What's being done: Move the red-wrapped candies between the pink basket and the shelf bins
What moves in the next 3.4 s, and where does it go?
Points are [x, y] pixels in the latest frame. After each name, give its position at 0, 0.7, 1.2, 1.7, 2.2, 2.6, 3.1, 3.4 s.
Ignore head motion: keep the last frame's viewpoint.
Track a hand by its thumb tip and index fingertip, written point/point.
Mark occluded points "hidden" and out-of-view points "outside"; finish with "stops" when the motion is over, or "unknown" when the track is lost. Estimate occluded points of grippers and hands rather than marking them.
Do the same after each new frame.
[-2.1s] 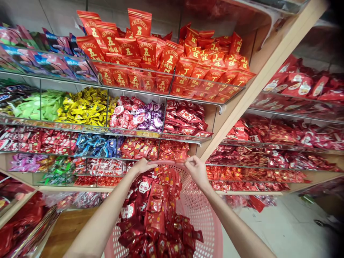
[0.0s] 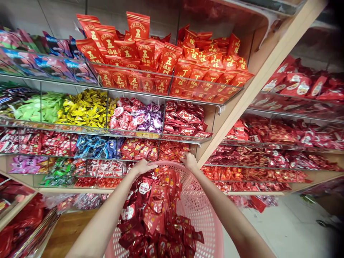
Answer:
red candy packet with orange print: [183, 157] [172, 170] [159, 198] [156, 204] stops
red candy packet with orange print: hidden hidden hidden hidden hidden [177, 151] [168, 181] [163, 187]
right hand: [182, 158]/[183, 158] [181, 172]/[180, 177] [165, 196]/[169, 203] [169, 177]/[176, 187] [180, 152]/[178, 151] [181, 150]/[179, 151] [178, 178]/[180, 181] [170, 190]/[175, 192]

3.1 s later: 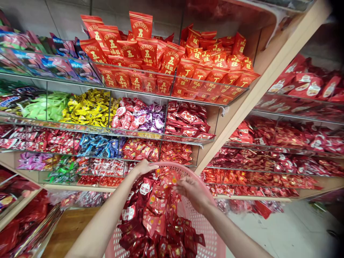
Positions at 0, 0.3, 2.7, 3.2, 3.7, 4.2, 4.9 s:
red candy packet with orange print: [169, 182] [163, 188] [159, 191] stops
red candy packet with orange print: hidden hidden hidden hidden hidden [182, 158] [166, 170]
left hand: [159, 167]/[148, 170] [158, 167]/[149, 171] [158, 167]/[149, 171] [158, 167]/[148, 170] [157, 167]/[149, 171] [158, 167]/[149, 171] [157, 159]/[149, 170]
right hand: [179, 180]/[181, 183] [171, 191]/[175, 193] [169, 174]/[172, 177] [187, 159]/[185, 157] [186, 160]/[184, 159] [187, 158]/[185, 159] [175, 164]/[176, 166]

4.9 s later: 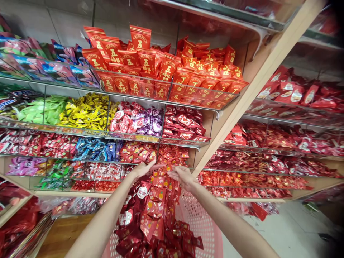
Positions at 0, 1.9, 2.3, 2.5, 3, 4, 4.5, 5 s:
pink plastic basket: [163, 219] [163, 219] [164, 218] [165, 215] [162, 217] [162, 223] [161, 224] [161, 227]
red candy packet with orange print: [164, 173] [159, 182] [159, 182] [159, 182] [159, 182] hidden hidden hidden
red candy packet with orange print: hidden hidden hidden [179, 159] [183, 172] [159, 184] stops
right hand: [173, 167]/[174, 168] [173, 166]/[179, 156] [177, 162]/[183, 153] [178, 158]/[182, 154] [185, 159]/[184, 163] [163, 186]/[169, 192] [173, 177]/[174, 184] [181, 189]/[182, 188]

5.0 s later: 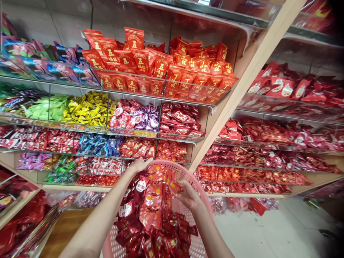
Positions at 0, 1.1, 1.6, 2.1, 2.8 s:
pink plastic basket: [159, 215] [161, 218] [161, 219] [160, 222] [159, 222]
left hand: [152, 160]/[145, 170] [151, 162]/[145, 170] [151, 162]/[145, 169] [149, 165]/[141, 174] [145, 170]/[135, 176]
right hand: [177, 181]/[178, 180] [147, 217]/[141, 202] [148, 228]/[143, 210] [154, 234]/[145, 212] [175, 197]/[176, 181]

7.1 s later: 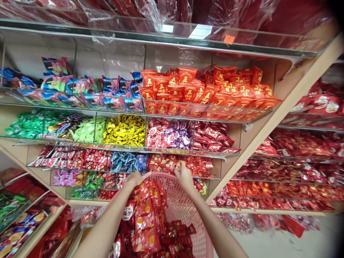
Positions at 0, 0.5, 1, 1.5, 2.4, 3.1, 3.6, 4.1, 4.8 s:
dark red candy packet: [177, 166] [174, 175] [171, 184] [169, 210] [170, 208] hidden hidden hidden hidden
dark red candy packet: hidden hidden hidden hidden [178, 173] [173, 205] [173, 208] stops
right hand: [176, 168]/[179, 162] [168, 163]/[177, 156] [170, 186]/[173, 175] [173, 209]/[172, 193] [180, 170]/[179, 173] [181, 199]/[177, 202] [176, 197]/[171, 197] unknown

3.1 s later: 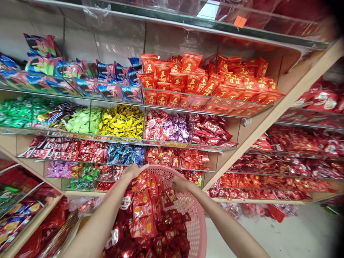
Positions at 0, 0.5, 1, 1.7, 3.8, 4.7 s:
right hand: [177, 190]/[174, 193] [172, 188]/[167, 188] unknown

